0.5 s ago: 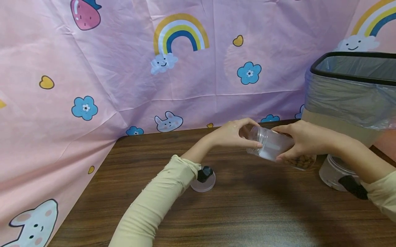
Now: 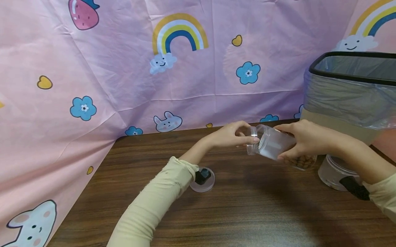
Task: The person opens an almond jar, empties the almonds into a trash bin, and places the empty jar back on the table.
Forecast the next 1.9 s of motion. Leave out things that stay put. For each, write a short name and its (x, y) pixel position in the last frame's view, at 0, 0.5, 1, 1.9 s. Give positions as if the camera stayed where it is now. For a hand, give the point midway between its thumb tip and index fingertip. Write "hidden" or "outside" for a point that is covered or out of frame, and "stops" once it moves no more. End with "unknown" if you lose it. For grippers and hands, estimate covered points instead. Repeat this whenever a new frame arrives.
clear plastic jar lid: (252, 141) (241, 162) (238, 168) hidden
left hand: (247, 136) (237, 159) (232, 163) unknown

